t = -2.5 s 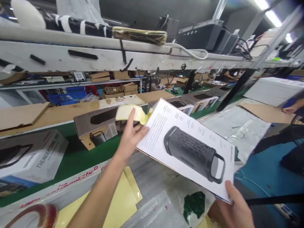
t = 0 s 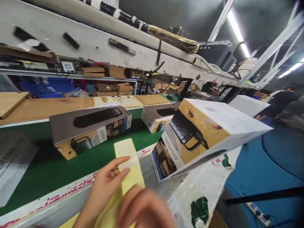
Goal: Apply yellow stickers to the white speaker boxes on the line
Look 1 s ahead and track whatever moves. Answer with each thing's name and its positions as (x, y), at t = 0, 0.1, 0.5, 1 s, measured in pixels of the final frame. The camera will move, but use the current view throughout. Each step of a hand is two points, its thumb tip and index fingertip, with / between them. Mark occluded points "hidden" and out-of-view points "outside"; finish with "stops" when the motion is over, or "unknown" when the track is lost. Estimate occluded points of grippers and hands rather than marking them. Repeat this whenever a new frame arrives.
yellow sticker strip: (129, 165) (131, 173) (127, 177) (130, 182)
left hand: (131, 167)/(128, 159) (132, 171)/(132, 164) (134, 187)/(140, 176) (136, 184)/(141, 183)

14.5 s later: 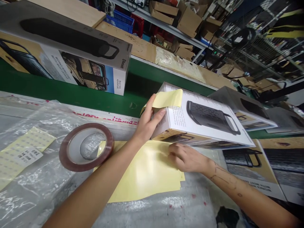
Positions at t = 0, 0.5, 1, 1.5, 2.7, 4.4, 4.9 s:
yellow sticker strip: (167, 99) (168, 98) (158, 98) (144, 101) (145, 104) (153, 84) (158, 145)
white speaker box: (202, 120) (209, 121) (212, 115) (197, 117) (197, 117) (247, 130) outside
left hand: (164, 110)/(157, 94) (163, 108)/(157, 95) (156, 104)/(148, 96) (146, 105)/(136, 97) (143, 108)/(137, 101) (161, 90)/(140, 77) (181, 170)/(141, 137)
right hand: (170, 153)/(164, 154) (178, 155)/(170, 152) (227, 160)/(229, 162) (158, 104)/(172, 105) (164, 108)/(174, 107) (278, 142)/(269, 136) unknown

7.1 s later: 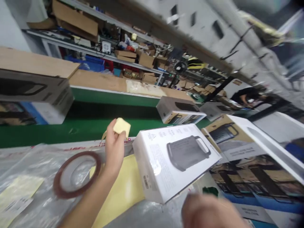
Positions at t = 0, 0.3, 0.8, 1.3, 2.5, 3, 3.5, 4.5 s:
yellow sticker strip: (122, 127) (128, 134) (138, 123) (138, 123) (142, 123) (66, 102) (68, 97) (145, 118)
white speaker box: (177, 158) (177, 158) (176, 156) (173, 155) (178, 157) (186, 154) (186, 154) (175, 156)
left hand: (124, 131)/(116, 120) (133, 139)/(122, 131) (143, 124)/(131, 118) (143, 127)/(131, 118) (142, 129)/(138, 119) (52, 106)/(46, 86) (46, 101)/(48, 81) (162, 133)/(152, 116)

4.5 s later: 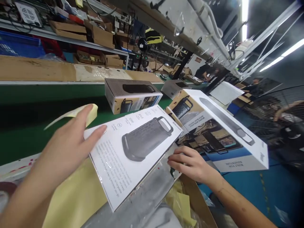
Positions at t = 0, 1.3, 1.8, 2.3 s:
yellow sticker strip: (78, 114) (95, 120) (83, 126) (49, 142)
white speaker box: (135, 147) (140, 145) (145, 143) (141, 147)
left hand: (109, 127)/(97, 108) (113, 129)/(104, 118) (96, 128)/(80, 122) (52, 139)/(52, 126)
right hand: (175, 162)/(169, 165) (164, 133)/(158, 124) (178, 137)/(185, 130) outside

